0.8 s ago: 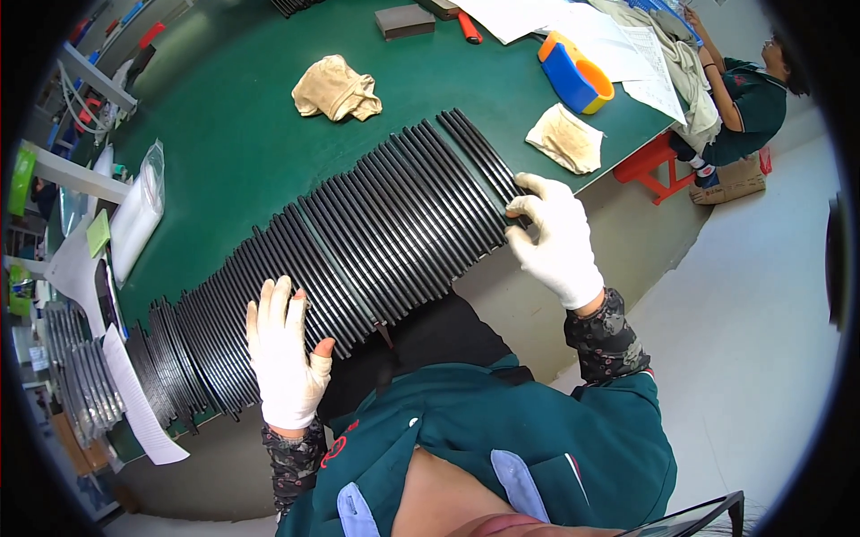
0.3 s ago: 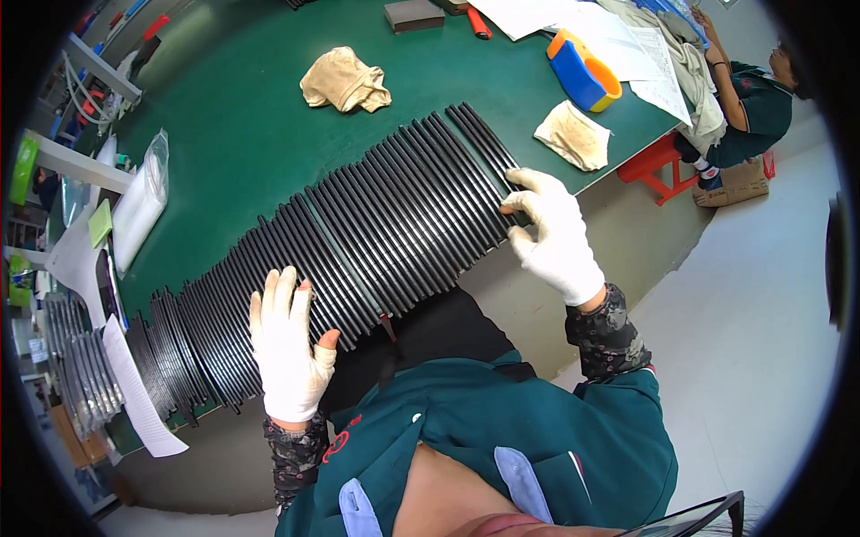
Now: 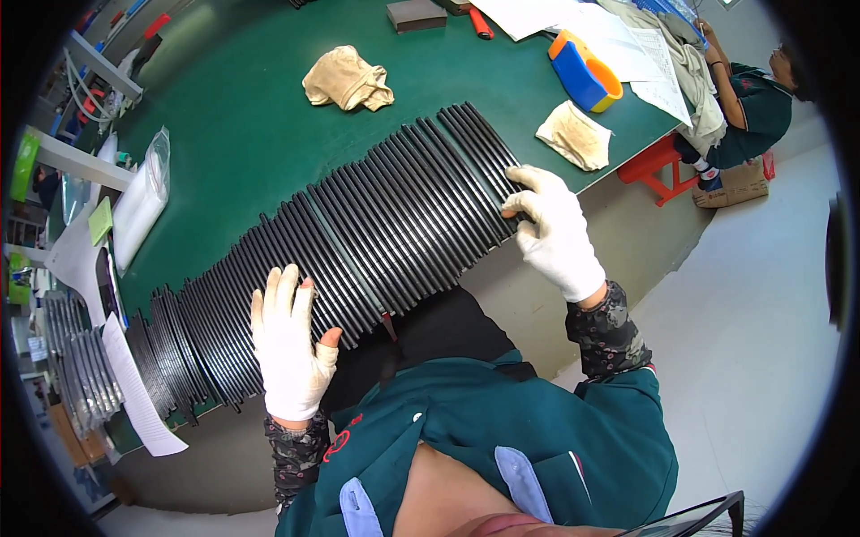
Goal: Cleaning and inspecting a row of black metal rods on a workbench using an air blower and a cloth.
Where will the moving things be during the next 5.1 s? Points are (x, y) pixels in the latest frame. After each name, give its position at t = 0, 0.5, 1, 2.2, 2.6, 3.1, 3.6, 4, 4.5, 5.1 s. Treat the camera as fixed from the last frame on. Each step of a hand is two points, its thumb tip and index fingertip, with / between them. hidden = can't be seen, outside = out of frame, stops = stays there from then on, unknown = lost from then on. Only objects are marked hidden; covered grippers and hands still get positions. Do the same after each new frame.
row of black metal rods: (363, 247) (364, 245) (361, 246) (341, 257) (339, 258) (334, 263) (330, 264) (327, 263) (313, 269) (306, 278)
right hand: (525, 223)/(517, 211) (515, 232)/(514, 219) (497, 244)/(488, 226) (477, 256)/(458, 247) (461, 265)/(451, 254) (459, 268)/(438, 254) (449, 283)/(432, 279) (450, 293)/(425, 289) (436, 302)/(406, 297) (412, 310)/(387, 308)

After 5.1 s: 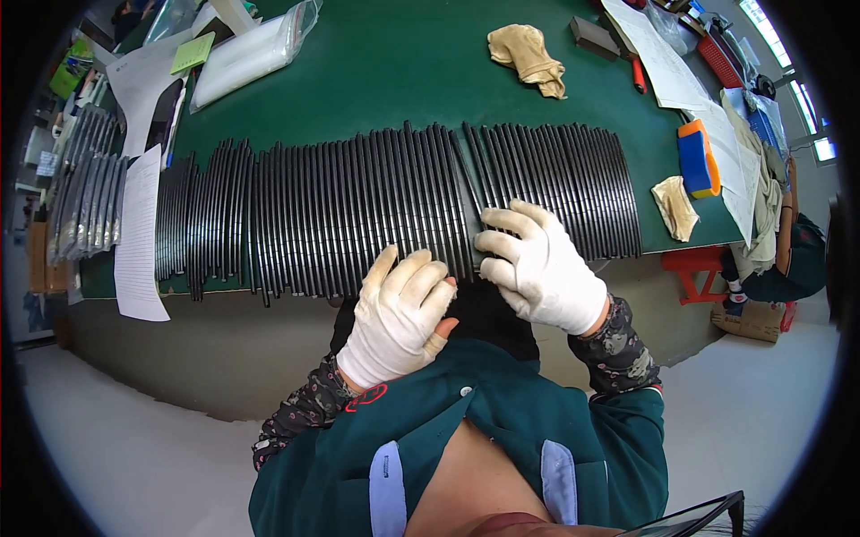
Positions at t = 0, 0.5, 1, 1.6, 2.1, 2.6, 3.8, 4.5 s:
row of black metal rods: (414, 204) (400, 205) (390, 207) (373, 209) (363, 211) (354, 211) (330, 210) (311, 201)
left hand: (459, 325)/(453, 285) (448, 322)/(440, 288) (432, 319)/(428, 282) (420, 314)/(403, 276) (409, 310)/(387, 274) (389, 303)/(366, 266) (359, 292)/(324, 256) (348, 279)/(308, 238)
right hand: (500, 282)/(483, 268) (488, 281)/(467, 266) (472, 283)/(454, 269) (454, 278)/(431, 265) (445, 275)/(420, 262) (422, 269)/(396, 256) (373, 261)/(356, 251) (350, 256)/(331, 241)

